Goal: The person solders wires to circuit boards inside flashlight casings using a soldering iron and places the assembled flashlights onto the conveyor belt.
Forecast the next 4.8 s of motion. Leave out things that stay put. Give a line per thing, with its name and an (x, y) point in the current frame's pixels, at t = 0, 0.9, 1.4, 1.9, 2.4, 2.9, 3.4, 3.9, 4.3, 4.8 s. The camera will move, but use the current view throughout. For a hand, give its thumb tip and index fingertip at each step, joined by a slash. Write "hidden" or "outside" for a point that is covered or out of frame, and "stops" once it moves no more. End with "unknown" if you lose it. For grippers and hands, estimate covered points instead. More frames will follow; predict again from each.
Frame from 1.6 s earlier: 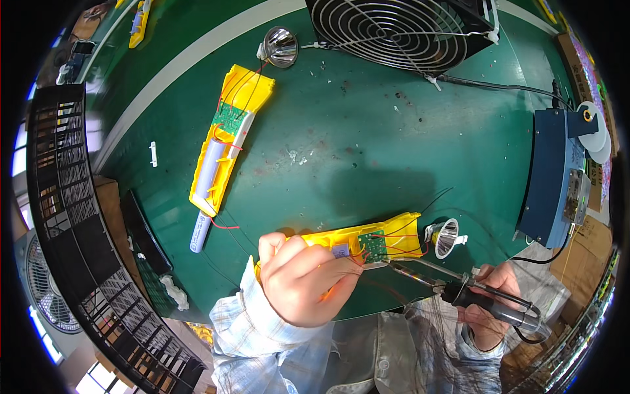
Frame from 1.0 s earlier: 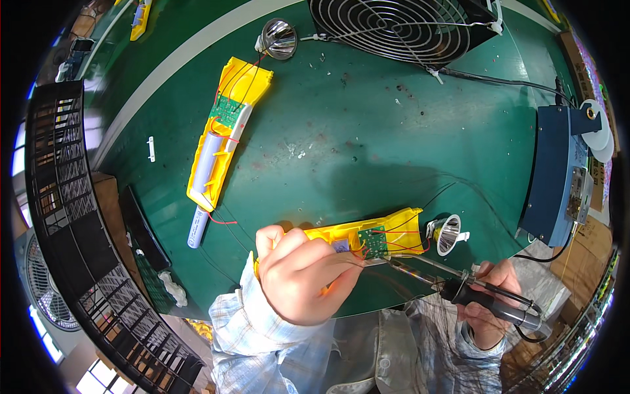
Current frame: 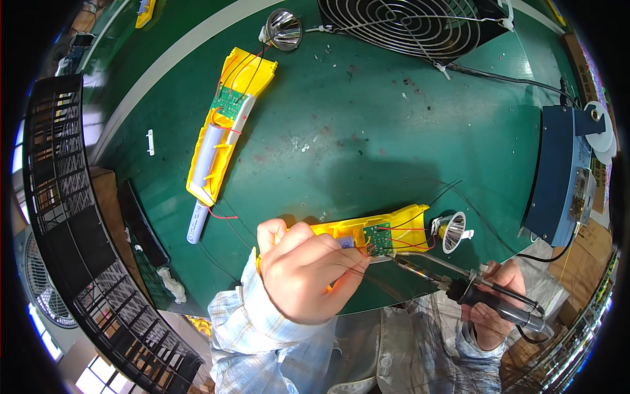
soldering iron with solder feeder: (476, 296) (474, 295) (472, 296) (469, 302) (478, 298) (488, 305) (535, 325) (533, 287) (532, 275) (524, 290)
yellow flashlight casing with circuit board: (351, 238) (352, 238) (353, 237) (352, 237) (352, 236) (353, 240) (185, 47) outside outside outside
left hand: (351, 264)/(355, 260) (351, 264)/(352, 262) (350, 264)/(356, 261) (351, 265)/(357, 262) (350, 263)/(355, 257) (347, 271)/(347, 257) (237, 125)/(157, 52) outside outside (147, 1)/(131, 9)
right hand: (477, 307)/(488, 287) (470, 301)/(486, 285) (464, 310)/(481, 288) (459, 312)/(482, 292) (479, 308)/(490, 286) (486, 316)/(500, 295) (541, 330)/(539, 315) (538, 280)/(537, 270) (532, 243)/(529, 234) (529, 284)/(528, 270)

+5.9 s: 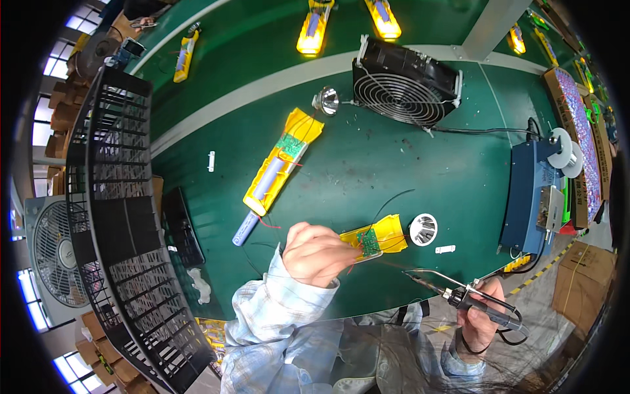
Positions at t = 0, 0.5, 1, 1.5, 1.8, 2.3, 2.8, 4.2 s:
soldering iron with solder feeder: (471, 301) (463, 287) (464, 289) (462, 287) (460, 282) (460, 283) (449, 275) (444, 274)
left hand: (349, 267)/(352, 253) (344, 281)/(357, 267) (350, 277)/(351, 263) (342, 263)/(348, 254) (335, 265)/(343, 255) (341, 263)/(350, 250) (351, 264)/(355, 252) (354, 260)/(355, 249)
right hand: (474, 308)/(479, 298) (468, 291)/(472, 281) (469, 291)/(474, 282) (463, 290)/(469, 278) (462, 285)/(468, 274) (461, 286)/(468, 274) (449, 277)/(459, 268) (438, 280)/(453, 269)

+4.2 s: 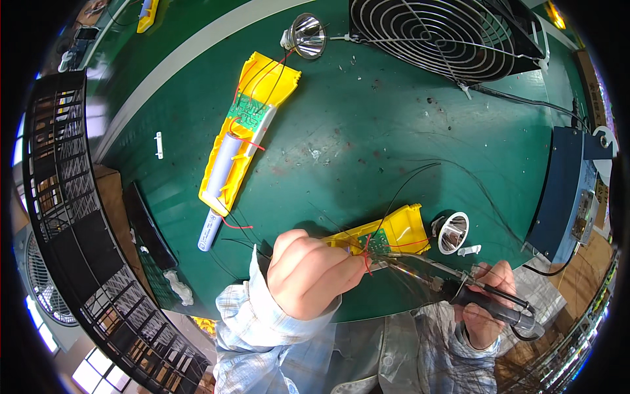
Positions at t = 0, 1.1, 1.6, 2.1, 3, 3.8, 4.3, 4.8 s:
soldering iron with solder feeder: (471, 296) (469, 297) (461, 315) (457, 332) (478, 325) (485, 326) (479, 317) (472, 311)
left hand: (355, 268)/(357, 259) (357, 270)/(354, 262) (355, 266)/(359, 258) (357, 272)/(359, 260) (357, 275)/(352, 277) (315, 271)/(308, 266) (360, 273)/(361, 269) (363, 265)/(366, 258)
right hand: (463, 306)/(481, 288) (467, 311)/(480, 287) (444, 331)/(471, 306) (451, 327)/(467, 321) (481, 342)/(499, 316) (482, 337)/(498, 317) (477, 328)/(494, 307) (468, 322)/(486, 300)

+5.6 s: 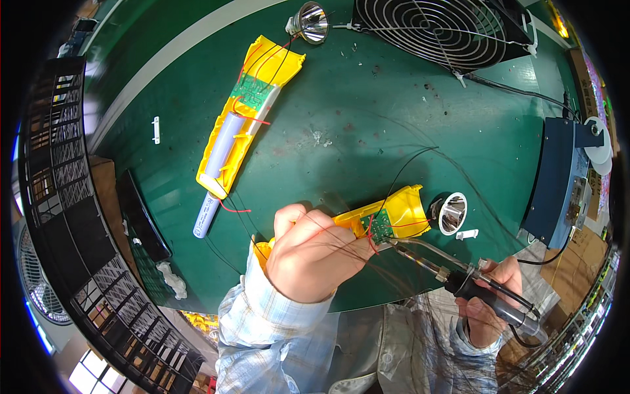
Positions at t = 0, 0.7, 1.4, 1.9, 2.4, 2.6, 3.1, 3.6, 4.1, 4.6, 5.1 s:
soldering iron with solder feeder: (472, 292) (467, 297) (472, 295) (469, 293) (462, 307) (461, 308) (460, 308) (467, 303) (464, 304) (464, 299) (459, 309)
left hand: (365, 254)/(353, 235) (366, 249)/(357, 240) (362, 265)/(352, 241) (360, 256)/(368, 242) (362, 250)/(360, 245) (364, 250)/(363, 246) (363, 250)/(362, 244) (362, 245)/(361, 243) (360, 247)/(360, 244) (363, 250)/(362, 245) (370, 250)/(364, 248)
right hand: (469, 301)/(484, 279) (462, 303)/(484, 291) (467, 304)/(488, 288) (460, 303)/(483, 286) (432, 327)/(473, 306) (434, 323)/(472, 311) (442, 315)/(471, 304) (458, 315)/(480, 297) (456, 319)/(478, 297) (451, 308)/(476, 295) (453, 302)/(458, 308)

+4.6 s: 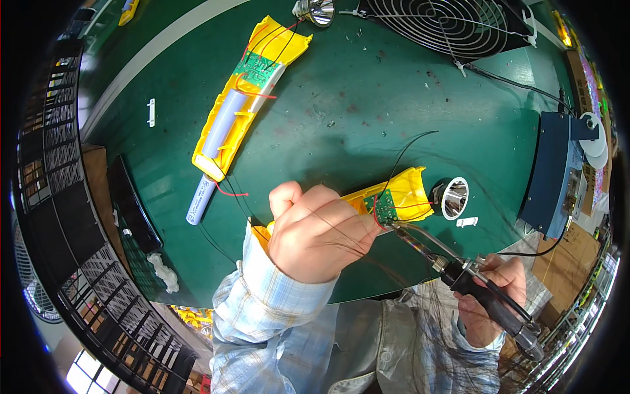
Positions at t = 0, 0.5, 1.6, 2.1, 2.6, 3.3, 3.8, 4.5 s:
soldering iron with solder feeder: (470, 286) (463, 297) (464, 294) (479, 301) (501, 309) (535, 275) (536, 258) (527, 282)
yellow flashlight casing with circuit board: (358, 209) (365, 211) (355, 209) (361, 211) (356, 214) hidden outside outside
left hand: (364, 237)/(364, 231) (371, 238)/(366, 234) (363, 229)/(361, 229) (364, 230)/(363, 230) (342, 238)/(338, 203) unknown
right hand: (456, 296)/(481, 281) (457, 291)/(462, 296) (442, 290)/(467, 290) (478, 303)/(496, 291) (492, 322)/(509, 307) (537, 266)/(539, 262) (530, 215)/(534, 216) (524, 264)/(531, 257)

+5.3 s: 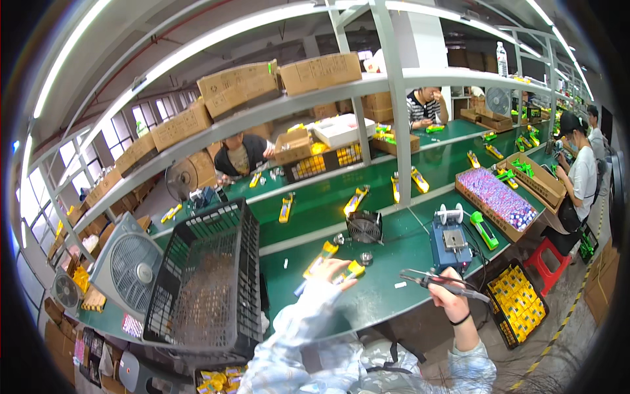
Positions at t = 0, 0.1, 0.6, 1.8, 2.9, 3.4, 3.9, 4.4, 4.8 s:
soldering iron with solder feeder: (443, 284) (451, 283) (425, 291) (402, 273) (390, 278) stops
yellow flashlight casing with circuit board: (345, 276) (346, 275) (346, 275) (354, 287) stops
left hand: (354, 282)/(349, 267) (313, 304)/(336, 298) (389, 337)/(393, 339) (356, 292)/(354, 286) stops
right hand: (435, 286)/(443, 285) (443, 286)/(450, 285) (424, 293)/(429, 291) (398, 271)/(409, 272) (386, 277)/(397, 276) (387, 279)/(398, 278) (385, 278)/(397, 278) (384, 276)/(398, 276) (387, 277)/(392, 276)

